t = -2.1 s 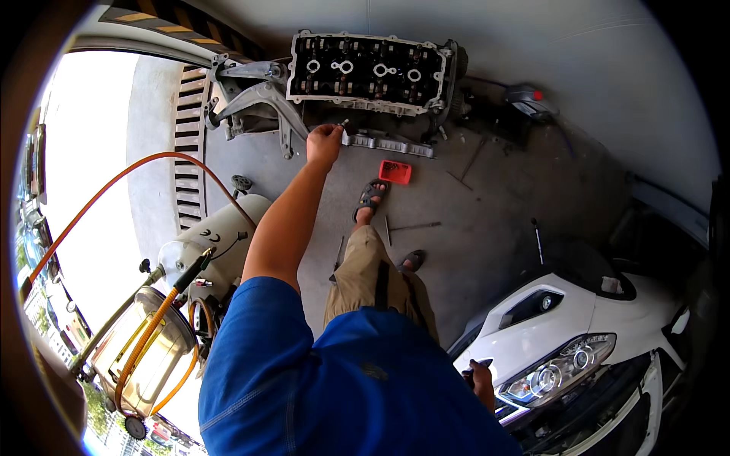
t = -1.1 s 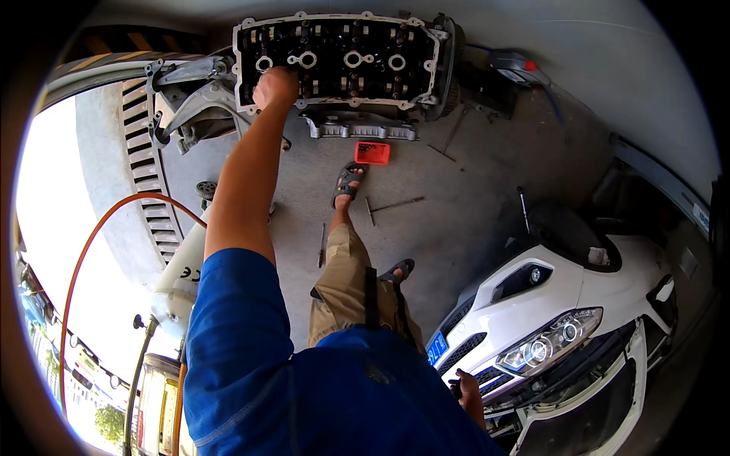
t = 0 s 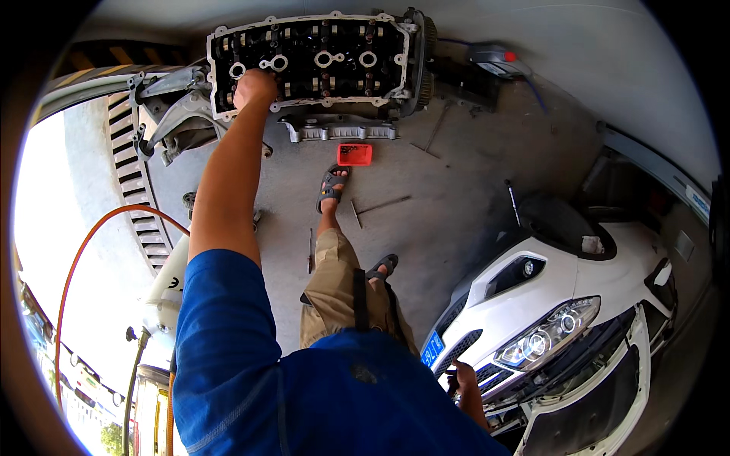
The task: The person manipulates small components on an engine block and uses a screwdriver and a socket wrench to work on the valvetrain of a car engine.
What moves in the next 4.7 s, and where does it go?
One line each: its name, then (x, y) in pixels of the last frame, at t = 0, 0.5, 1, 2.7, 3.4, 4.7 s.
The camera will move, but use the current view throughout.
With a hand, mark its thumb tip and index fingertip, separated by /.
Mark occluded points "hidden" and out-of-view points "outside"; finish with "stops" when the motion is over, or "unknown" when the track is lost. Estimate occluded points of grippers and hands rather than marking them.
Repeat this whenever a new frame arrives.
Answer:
red and black handled screwdriver: (454, 385) (431, 381) (380, 360) (436, 409) (469, 423) (491, 408)
left hand: (273, 73)/(262, 78) (225, 120)/(220, 127) (346, 180)/(341, 175) (549, 365)/(551, 364) (533, 387)/(537, 385) (533, 386)/(538, 382)
right hand: (454, 360)/(450, 365) (433, 363)/(430, 366) (396, 345)/(388, 349) (449, 407)/(446, 403) (479, 420)/(479, 416) (503, 452)/(511, 454)

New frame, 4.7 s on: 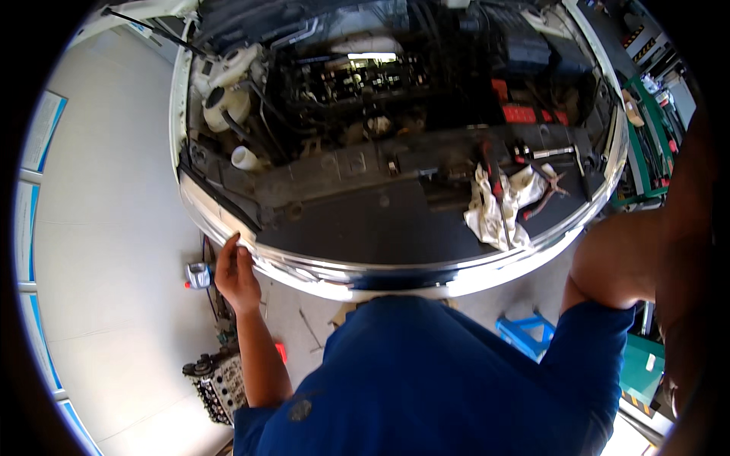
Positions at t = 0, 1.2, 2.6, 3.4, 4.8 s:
left hand: (241, 248)/(236, 234) (245, 250)/(242, 238) (216, 204)/(217, 192) outside (205, 212)/(214, 208)
right hand: (655, 205)/(679, 92) outside (484, 277)/(500, 270) (529, 275)/(541, 267) (473, 339)/(473, 338)

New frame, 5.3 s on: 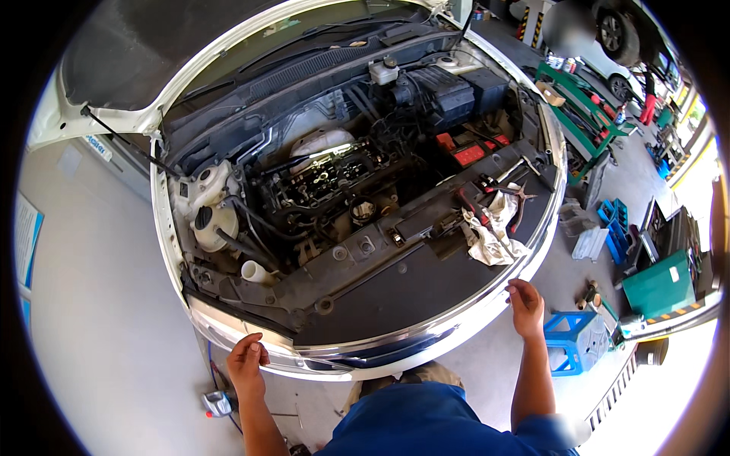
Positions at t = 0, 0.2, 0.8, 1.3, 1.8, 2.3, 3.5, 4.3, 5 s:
small red plastic parts basket: hidden outside outside outside outside outside outside outside (485, 453)
left hand: (255, 343)/(259, 336) (275, 362)/(277, 355) (291, 345)/(292, 336) (283, 333)/(288, 324) (337, 296)/(340, 289) (490, 302)/(492, 293) (436, 415)/(433, 412) (385, 430)/(381, 425) (461, 389)/(461, 389)
right hand: (511, 289)/(510, 283) (519, 270)/(504, 273) (516, 289)/(517, 282) (511, 314)/(513, 309) (523, 384)/(519, 385) (513, 450)/(509, 451) outside outside (478, 449)/outside

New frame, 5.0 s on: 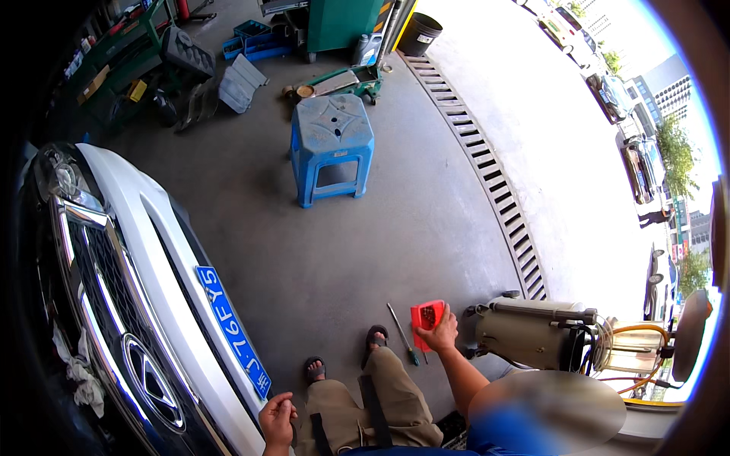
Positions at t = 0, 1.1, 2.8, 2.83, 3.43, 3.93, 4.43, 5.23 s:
small red plastic parts basket: (428, 321) (330, 149) hidden hidden hidden hidden hidden hidden
left hand: (287, 399)/(291, 394) (297, 294)/(299, 295) unknown
right hand: (417, 330)/(449, 304) (331, 145)/(329, 148) unknown

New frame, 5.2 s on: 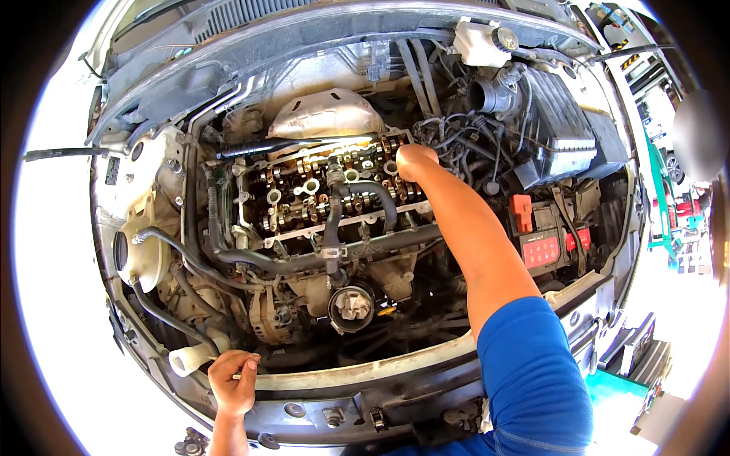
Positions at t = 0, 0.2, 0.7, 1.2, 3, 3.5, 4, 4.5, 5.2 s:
small metal valve lifter: (236, 376) (235, 379) hidden hidden outside outside hidden hidden hidden
small metal rocker arm: hidden hidden hidden hidden outside outside (396, 170) hidden hidden
left hand: (253, 361)/(253, 360) (251, 363)/(252, 360) (238, 329)/(239, 322) (342, 404)/(314, 377) outside outside (246, 373)/(235, 357) (243, 374)/(233, 355) (250, 375)/(240, 363)
right hand: (410, 175)/(410, 170) (408, 173)/(416, 162) (622, 383)/(616, 362) (502, 449)/(494, 449) outside outside (403, 176)/(403, 169) (389, 177)/(386, 171) (396, 181)/(394, 173)

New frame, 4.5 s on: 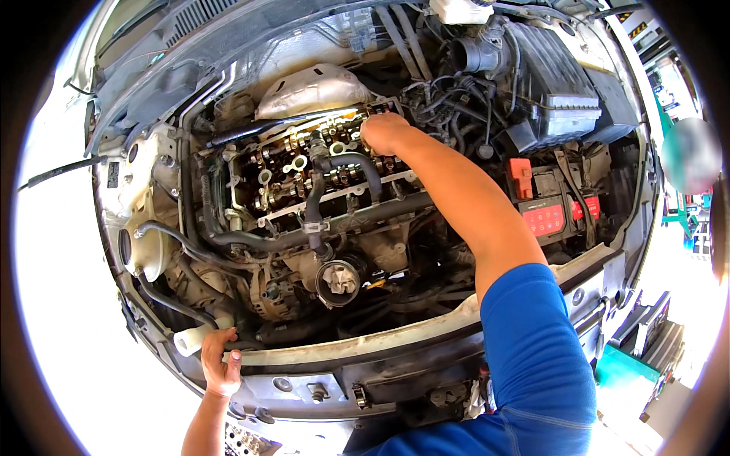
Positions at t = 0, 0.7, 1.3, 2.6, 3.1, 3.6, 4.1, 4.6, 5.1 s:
left hand: (238, 351)/(231, 334) (245, 352)/(237, 341) (247, 355)/(239, 344) (244, 353)/(240, 346) (239, 336)/(237, 331) (238, 325)/(236, 320) (241, 320)/(239, 311) (229, 327)/(226, 320) (233, 340)/(234, 334)
right hand: (380, 147)/(376, 141) (388, 150)/(386, 142) (392, 146)/(393, 141) (369, 133)/(381, 130) (602, 341)/(606, 324) (520, 418)/(519, 420) (526, 414)/(526, 411) (534, 421)/(541, 399) (515, 390)/(518, 374)

